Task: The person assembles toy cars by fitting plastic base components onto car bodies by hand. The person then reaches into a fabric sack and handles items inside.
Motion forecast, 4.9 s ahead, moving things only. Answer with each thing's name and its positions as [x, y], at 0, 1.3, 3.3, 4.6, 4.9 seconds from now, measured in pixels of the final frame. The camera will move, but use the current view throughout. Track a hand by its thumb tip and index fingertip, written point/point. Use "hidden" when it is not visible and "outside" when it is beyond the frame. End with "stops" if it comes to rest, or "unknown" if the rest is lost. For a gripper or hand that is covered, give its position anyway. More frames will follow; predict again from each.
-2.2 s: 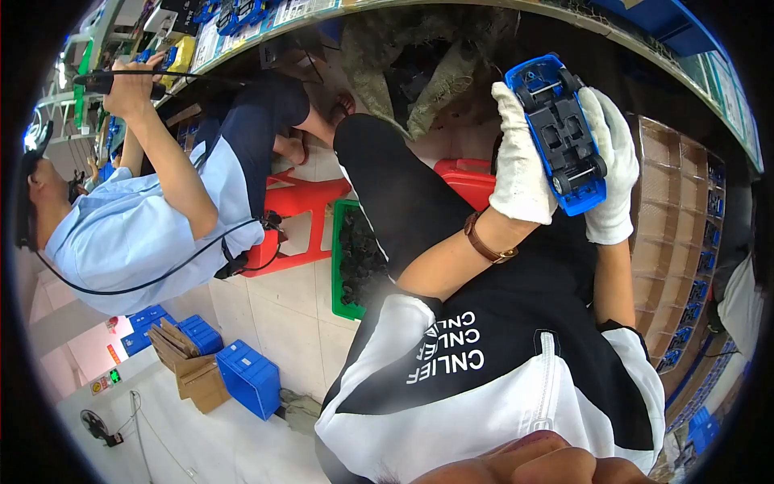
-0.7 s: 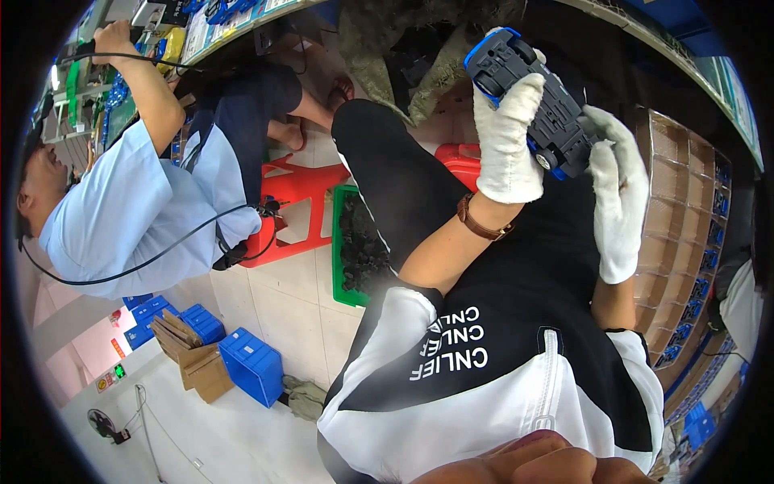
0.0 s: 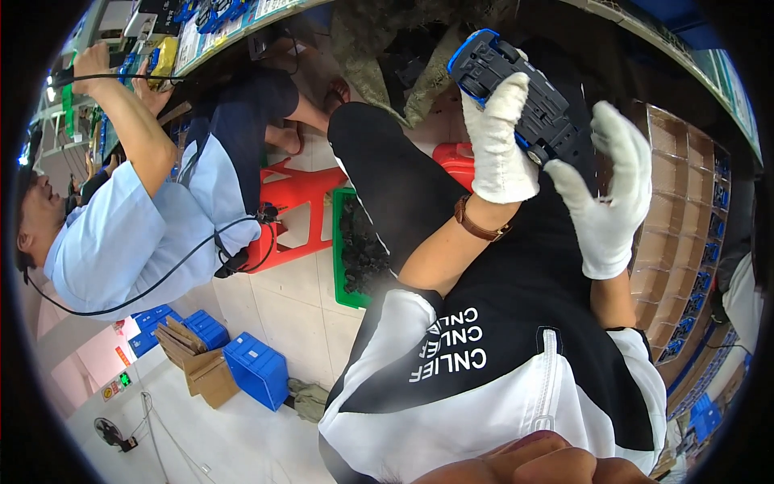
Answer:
blue toy car body: [513, 99] [543, 94] hidden [175, 28] [175, 28]
black plastic base plate: [527, 103] [539, 99] hidden [175, 24] [175, 24]
left hand: [507, 83]/[508, 57] [555, 84]/[527, 52] [157, 80]/[153, 74] [705, 55]/[674, 6] outside
right hand: [561, 159]/[599, 109] [591, 145]/[585, 96] [686, 124]/[687, 111] unknown

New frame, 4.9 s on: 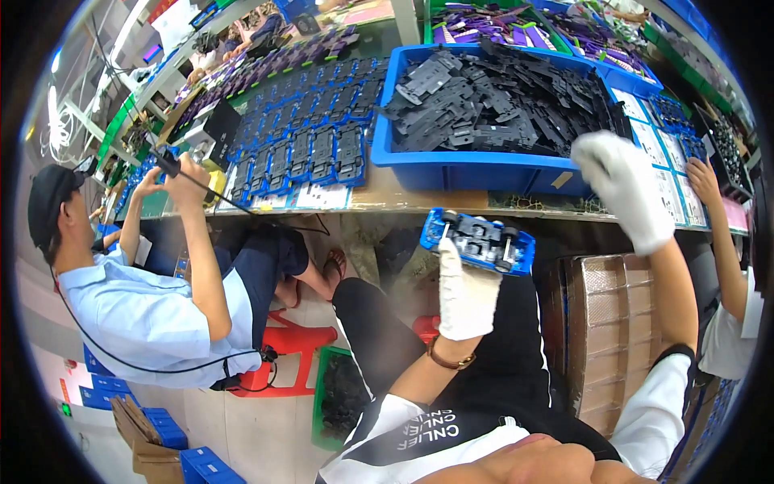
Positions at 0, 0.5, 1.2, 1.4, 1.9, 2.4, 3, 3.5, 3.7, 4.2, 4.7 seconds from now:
blue toy car body: [478, 242] [441, 257] [480, 215] [483, 210] [468, 209] [458, 207] [444, 206] [422, 211] [415, 213] [298, 207] [227, 179]
black plastic base plate: hidden hidden [559, 150] [534, 180] [469, 202] [467, 210] [450, 208] [426, 213] [418, 213] [297, 205] [228, 177]
left hand: [442, 242]/[466, 216] [390, 254]/[426, 223] [424, 207]/[466, 190] [427, 206]/[468, 184] [429, 217]/[466, 189] [452, 193]/[449, 181] [430, 191]/[427, 181] [387, 183]/[394, 183] [372, 187]/[381, 185] [290, 214]/[287, 205] [229, 199]/[228, 184]
right hand: [587, 171]/[586, 163] [575, 116]/[574, 107] [587, 178]/[573, 144] [551, 214]/[550, 162] [476, 236]/[471, 191] [512, 217]/[514, 183] [475, 234]/[481, 202] [455, 246]/[466, 212] [453, 239]/[461, 208] [469, 246]/[468, 212] [612, 237]/[614, 222]

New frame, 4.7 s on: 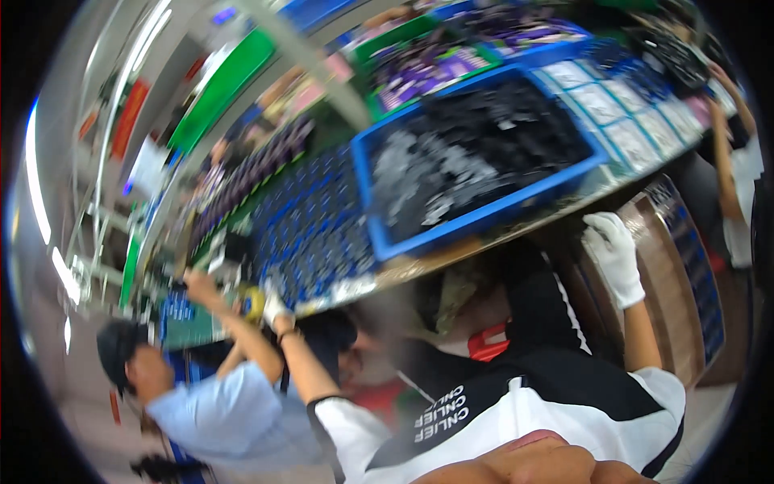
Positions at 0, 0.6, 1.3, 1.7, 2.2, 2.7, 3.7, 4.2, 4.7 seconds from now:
blue toy car body: [269, 286] [286, 278] [286, 278] [286, 278] [286, 278] [286, 278] [286, 278] hidden hidden
black plastic base plate: [269, 283] [284, 275] [284, 275] [284, 275] [284, 275] [284, 275] [284, 275] hidden hidden
blue toy car body: hidden [657, 101] [546, 161] [460, 259] [455, 291] [473, 290] [447, 283] [442, 286] [439, 290]
black plastic base plate: hidden hidden hidden hidden hidden [520, 261] [447, 282] [447, 286] [440, 291]
left hand: [275, 299]/[269, 286] [295, 337]/[296, 329] [518, 241]/[500, 203] [442, 262]/[446, 243] [429, 294]/[443, 270] [439, 287]/[461, 258] [401, 303]/[432, 261] [433, 284]/[418, 269] [425, 287]/[410, 279]
right hand: [593, 232]/[590, 219] [661, 117]/[661, 100] [588, 175]/[585, 166] [524, 161]/[526, 141] [531, 131]/[533, 123] [519, 259]/[501, 253] [474, 305]/[455, 274] [473, 291]/[467, 255] [460, 303]/[457, 271]

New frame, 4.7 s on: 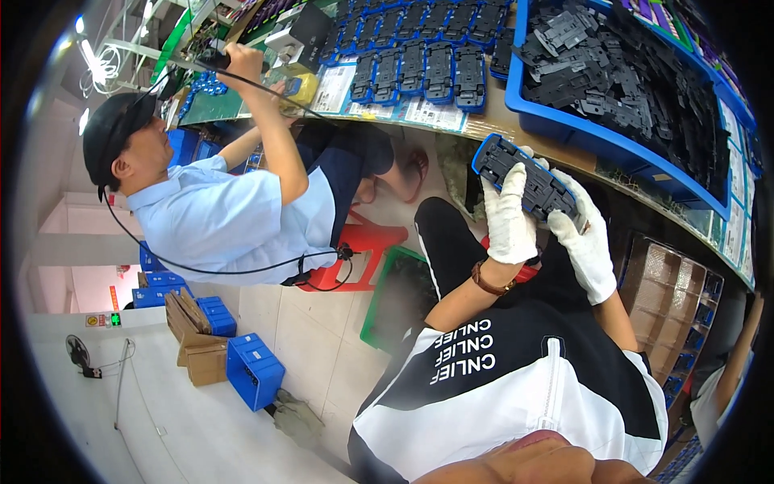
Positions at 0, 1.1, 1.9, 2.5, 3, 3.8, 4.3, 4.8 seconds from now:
blue toy car body: [527, 180] [328, 77] [338, 83] stops
black plastic base plate: [531, 183] [330, 73] [338, 79] stops
blue toy car body: hidden hidden hidden [641, 147] [561, 166] [562, 180] [552, 172] [550, 173]
black plastic base plate: hidden hidden hidden hidden [625, 23] [574, 134] [570, 165] [557, 176]
left hand: [520, 168]/[503, 148] [320, 96]/[317, 86] [366, 126]/[372, 115] [637, 145]/[637, 124] [529, 145]/[550, 132] [557, 181]/[558, 131] [492, 163]/[550, 128] [554, 166]/[532, 128]
right hand: [554, 213]/[558, 173] [693, 246]/[697, 236] unknown

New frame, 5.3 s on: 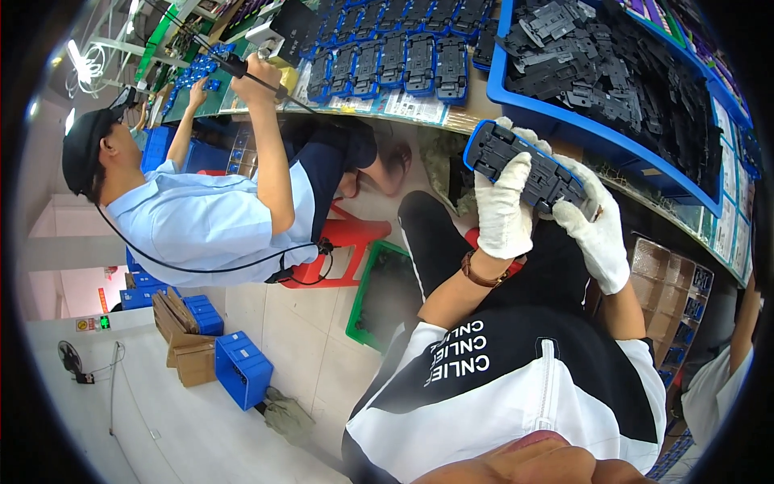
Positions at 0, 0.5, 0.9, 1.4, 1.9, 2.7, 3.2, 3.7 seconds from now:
blue toy car body: [527, 171] [510, 165] [507, 165] [404, 128] [292, 86] [324, 74] stops
black plastic base plate: [531, 173] [513, 167] [510, 166] [400, 127] [293, 83] [324, 70] stops
blue toy car body: hidden hidden hidden hidden hidden hidden [630, 156] [538, 174]
left hand: [530, 160]/[504, 125] [509, 152]/[485, 136] [505, 149]/[473, 134] [389, 127]/[377, 111] [308, 89]/[305, 77] [460, 138]/[462, 125] [608, 139]/[614, 115] [519, 165]/[526, 134]
right hand: [556, 209]/[557, 162] [550, 197]/[546, 162] [539, 202]/[539, 163] [554, 204]/[555, 169] [683, 251]/[686, 241] [754, 216]/[756, 218] [672, 205]/[673, 188] [680, 26]/[672, 12]

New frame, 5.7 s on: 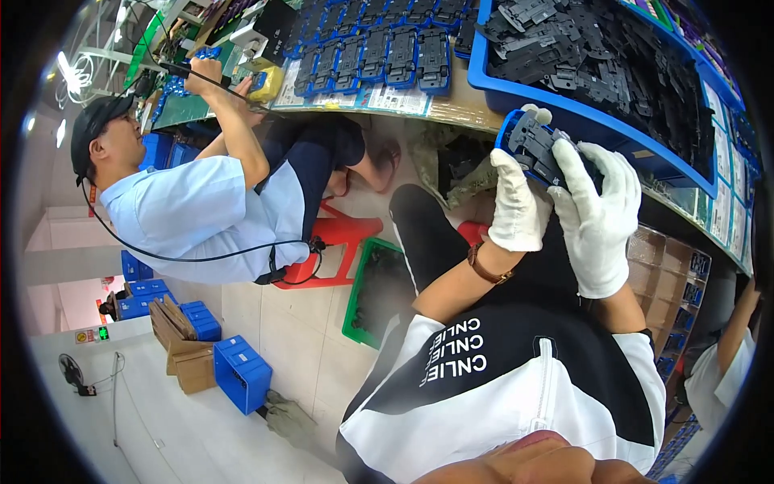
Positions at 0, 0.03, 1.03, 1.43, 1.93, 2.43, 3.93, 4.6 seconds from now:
blue toy car body: [542, 154] [541, 154] [543, 157] [545, 174] [542, 190] [510, 193] [531, 185] [524, 182]
black plastic base plate: [547, 152] [546, 152] [546, 156] [550, 174] [545, 195] [510, 197] [545, 167] [527, 186]
left hand: [481, 155]/[533, 113] [482, 154]/[532, 112] [554, 150]/[541, 118] [550, 154]/[542, 122] [530, 162]/[540, 126] [501, 171]/[509, 131] [495, 158]/[520, 140] [523, 173]/[508, 147]
right hand: [565, 189]/[567, 148] [563, 188]/[566, 148] [581, 200]/[573, 154] [600, 201]/[598, 163] [621, 246]/[639, 197] [672, 210]/[653, 173] [576, 201]/[591, 171] [541, 225]/[577, 175]

